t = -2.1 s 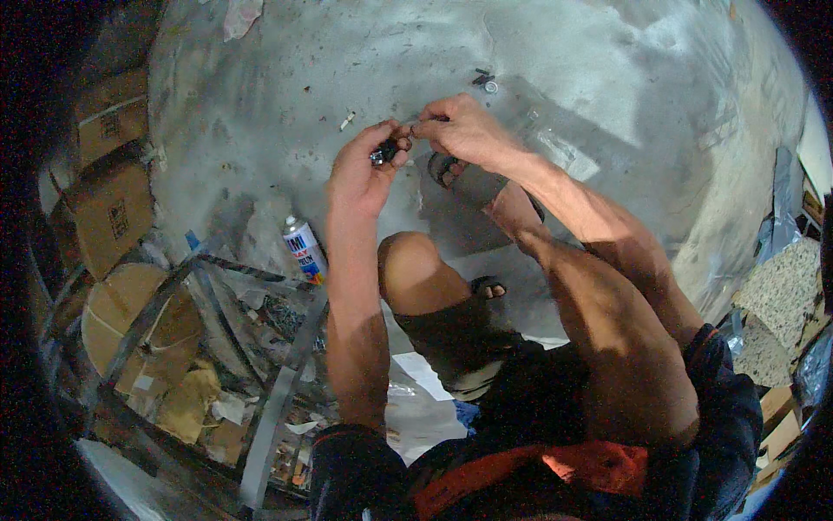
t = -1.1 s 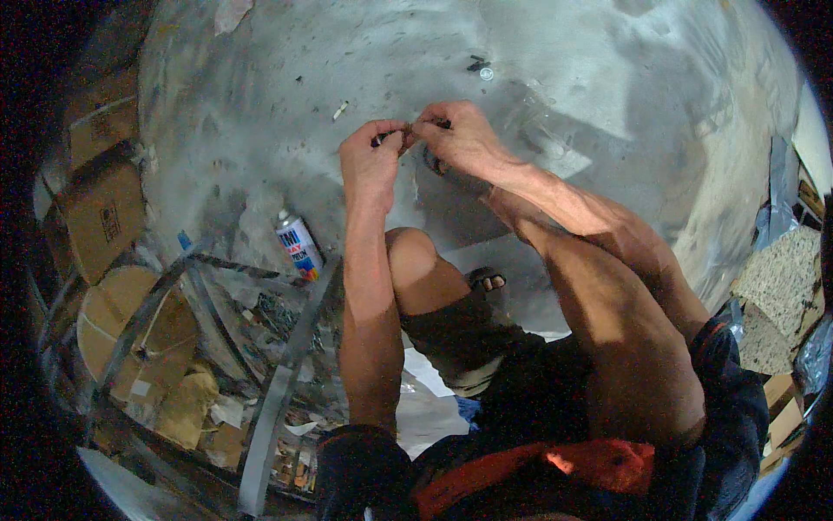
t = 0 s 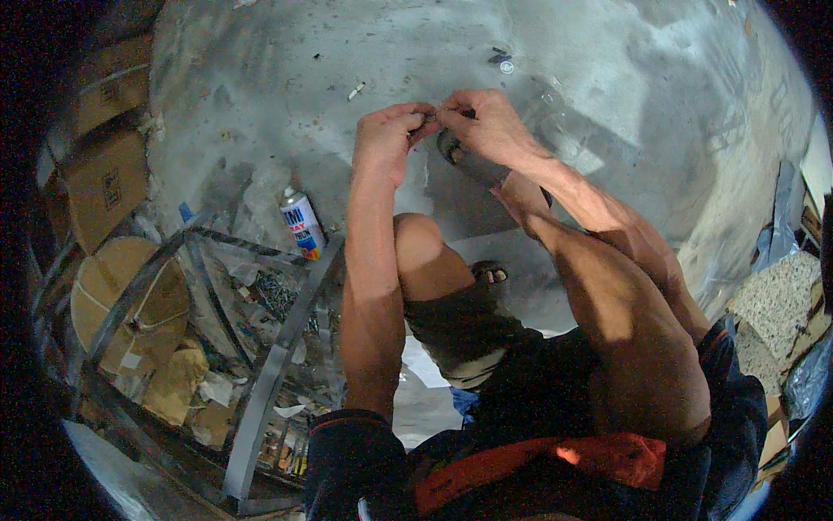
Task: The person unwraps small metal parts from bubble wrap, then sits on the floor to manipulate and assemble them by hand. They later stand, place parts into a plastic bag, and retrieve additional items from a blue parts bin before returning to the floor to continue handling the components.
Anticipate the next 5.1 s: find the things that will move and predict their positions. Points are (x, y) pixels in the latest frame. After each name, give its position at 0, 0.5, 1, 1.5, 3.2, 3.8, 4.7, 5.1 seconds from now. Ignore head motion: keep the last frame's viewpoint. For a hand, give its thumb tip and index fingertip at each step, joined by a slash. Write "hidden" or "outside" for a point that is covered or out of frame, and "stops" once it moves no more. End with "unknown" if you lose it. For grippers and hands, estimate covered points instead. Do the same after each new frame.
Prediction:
thin wire loop with small parts: (449, 112) (454, 114) (453, 118) (456, 123) stops
left hand: (420, 116)/(429, 108) (415, 111)/(423, 103) (427, 120)/(431, 113) (426, 131)/(434, 122) (425, 148)/(427, 130) (416, 134)/(410, 128) (413, 132)/(421, 121) (409, 132)/(416, 116)
right hand: (444, 115)/(447, 118) (443, 117)/(445, 117) (443, 119)/(445, 118) (445, 126)/(449, 123) (439, 137)/(441, 135) stops

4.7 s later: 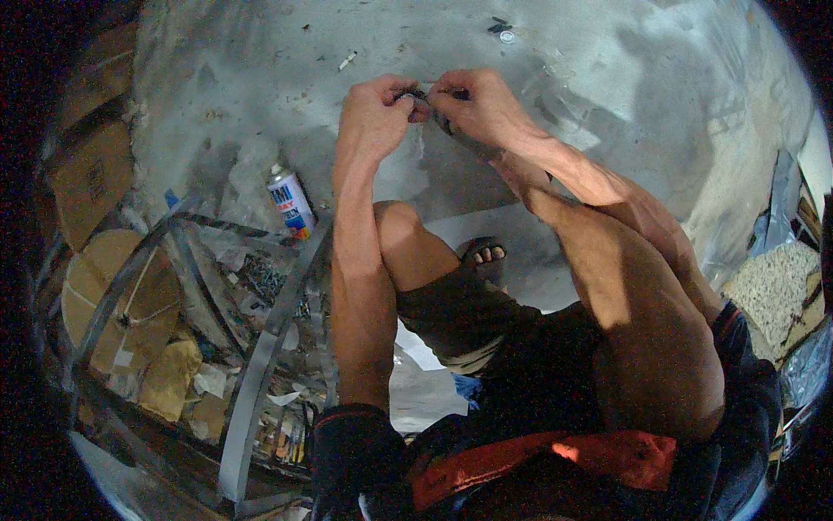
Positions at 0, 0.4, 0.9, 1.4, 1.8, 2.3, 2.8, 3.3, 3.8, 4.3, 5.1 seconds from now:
thin wire loop with small parts: (445, 94) (448, 93) (445, 94) (447, 91) (444, 92) (454, 112) (457, 117) (456, 118) (453, 118) (453, 111) (432, 90)
bunch of black metal pins: (500, 26) (500, 26) (500, 26) (500, 26) (500, 26) (500, 26) (496, 30) (498, 32) (486, 34) (477, 35) (410, 98)
left hand: (407, 100)/(415, 90) (403, 100)/(410, 85) (411, 95)/(416, 88) (405, 102)/(410, 94) (410, 104)/(409, 99) (468, 40)/(463, 18) (495, 42)/(495, 23) (491, 39)/(494, 28) (477, 44)/(480, 29) (469, 39)/(473, 31) (412, 104)/(407, 96)
right hand: (435, 100)/(436, 99) (436, 101)/(437, 99) (436, 102)/(437, 99) (438, 96)/(442, 96) (437, 97)/(439, 93) (448, 121)/(444, 115) (459, 128)/(452, 123) (455, 126)/(452, 121) (456, 125)/(452, 122) (453, 121)/(451, 118) (435, 95)/(438, 108)

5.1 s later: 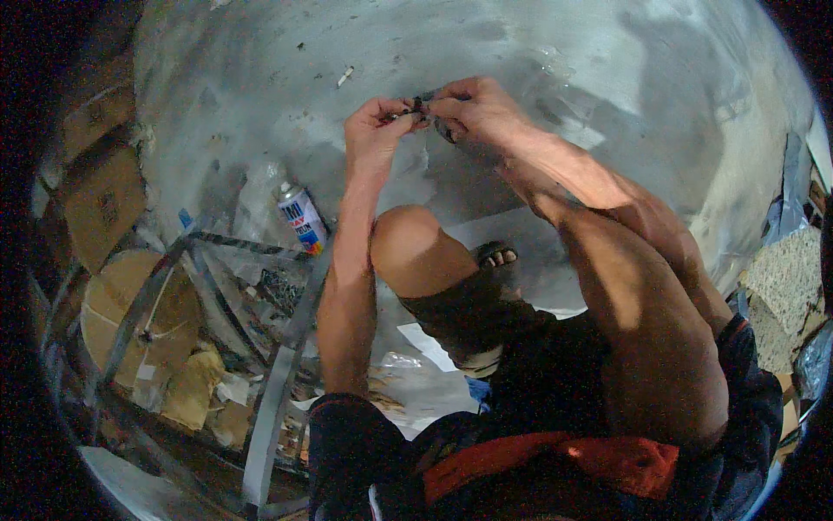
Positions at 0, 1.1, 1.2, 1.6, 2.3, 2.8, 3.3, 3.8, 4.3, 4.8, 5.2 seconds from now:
bunch of black metal pins: (409, 111) (405, 108) (406, 107) (404, 110) (407, 109) (406, 111) (400, 109) (394, 110) (382, 124) (372, 117) (394, 114)
round silver metal cap: hidden hidden hidden hidden hidden hidden hidden hidden (388, 124) (389, 126) (421, 125)
left hand: (411, 117)/(406, 109) (416, 109)/(417, 100) (415, 110)/(417, 99) (413, 111)/(416, 99) (403, 107)/(410, 100) (405, 112)/(409, 105) (409, 107)/(410, 101) (409, 104)/(410, 99) (383, 107)/(388, 105) (374, 115)/(383, 116) (395, 115)/(407, 122)

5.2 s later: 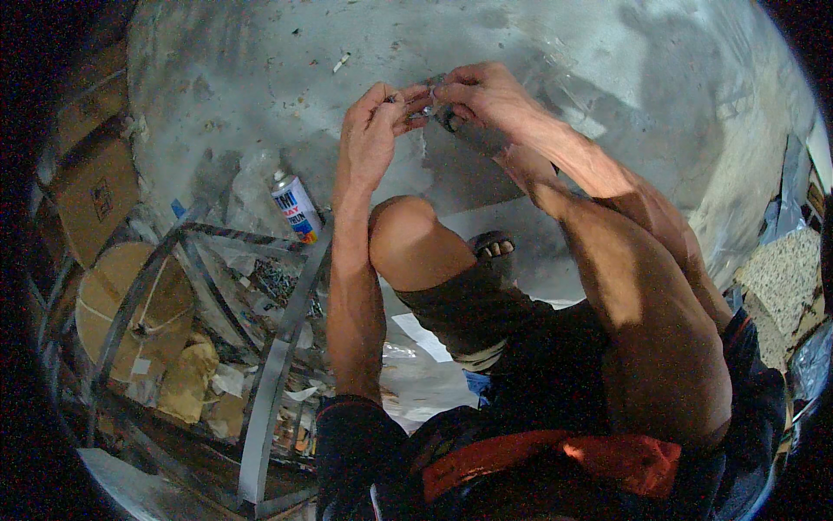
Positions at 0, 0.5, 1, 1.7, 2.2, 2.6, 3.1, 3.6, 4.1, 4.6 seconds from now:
bunch of black metal pins: (393, 100) (383, 117) (393, 112) (394, 111) (393, 114) (390, 118) (397, 112) (412, 119) (415, 119) (399, 118)
left hand: (394, 101)/(406, 108) (380, 108)/(392, 100) (416, 110)/(411, 104) (423, 114)/(412, 110) (419, 119)/(409, 114) (413, 117)/(410, 112) (419, 110)/(415, 113) (416, 106)/(419, 107) (417, 111)/(420, 109) (418, 121)/(421, 105)

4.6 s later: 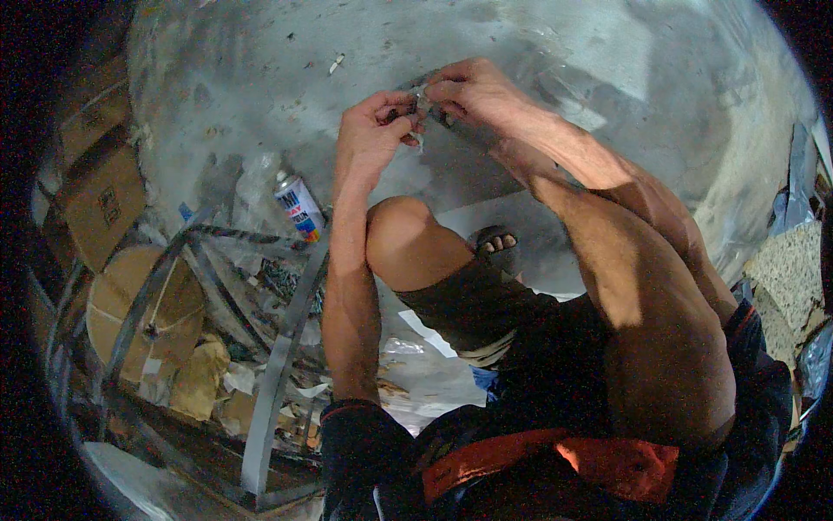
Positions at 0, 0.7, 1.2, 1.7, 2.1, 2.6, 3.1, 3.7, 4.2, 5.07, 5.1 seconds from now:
bunch of black metal pins: (393, 116) (389, 89) (394, 87) (395, 85) (389, 81) (388, 87) (385, 89) (384, 91) (370, 84) (364, 119) (365, 120)
round silver metal cap: (420, 99) (418, 89) (423, 103) (426, 99) (422, 96) (422, 101) (421, 99) (409, 102) (417, 93) (397, 110) (398, 108)
left hand: (412, 118)/(415, 102) (394, 91)/(394, 86) (402, 88)/(401, 86) (399, 87)/(400, 82) (395, 85)/(397, 80) (392, 90)/(393, 85) (392, 94)/(392, 90) (387, 94)/(382, 93) (375, 92)/(377, 86) (380, 118)/(379, 117) (379, 117)/(377, 117)

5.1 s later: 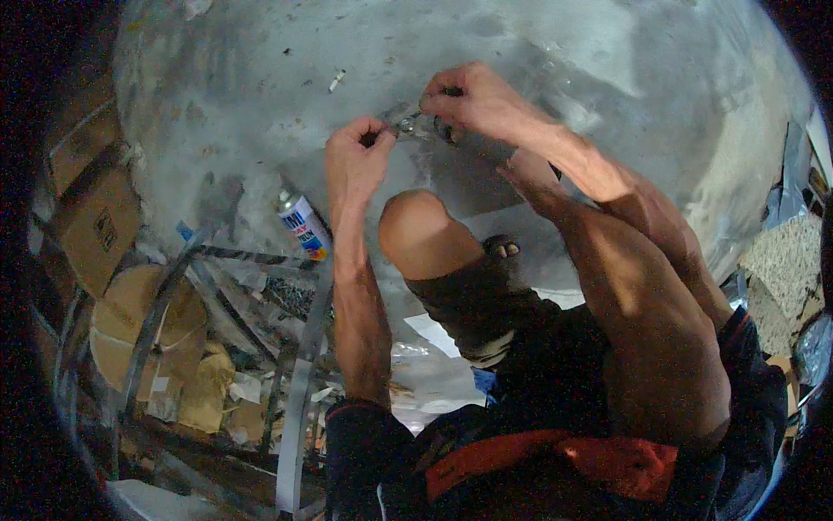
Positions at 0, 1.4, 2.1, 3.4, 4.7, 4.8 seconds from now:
thin wire loop with small parts: (420, 112) (442, 97) (419, 487) hidden hidden hidden
round silver metal cap: (405, 126) (372, 2) outside hidden hidden hidden
left hand: (384, 135)/(382, 134) outside/(363, 0) outside/(338, 505) unknown
right hand: (428, 105)/(433, 107) (424, 108)/(427, 109) (498, 518)/(508, 486) unknown

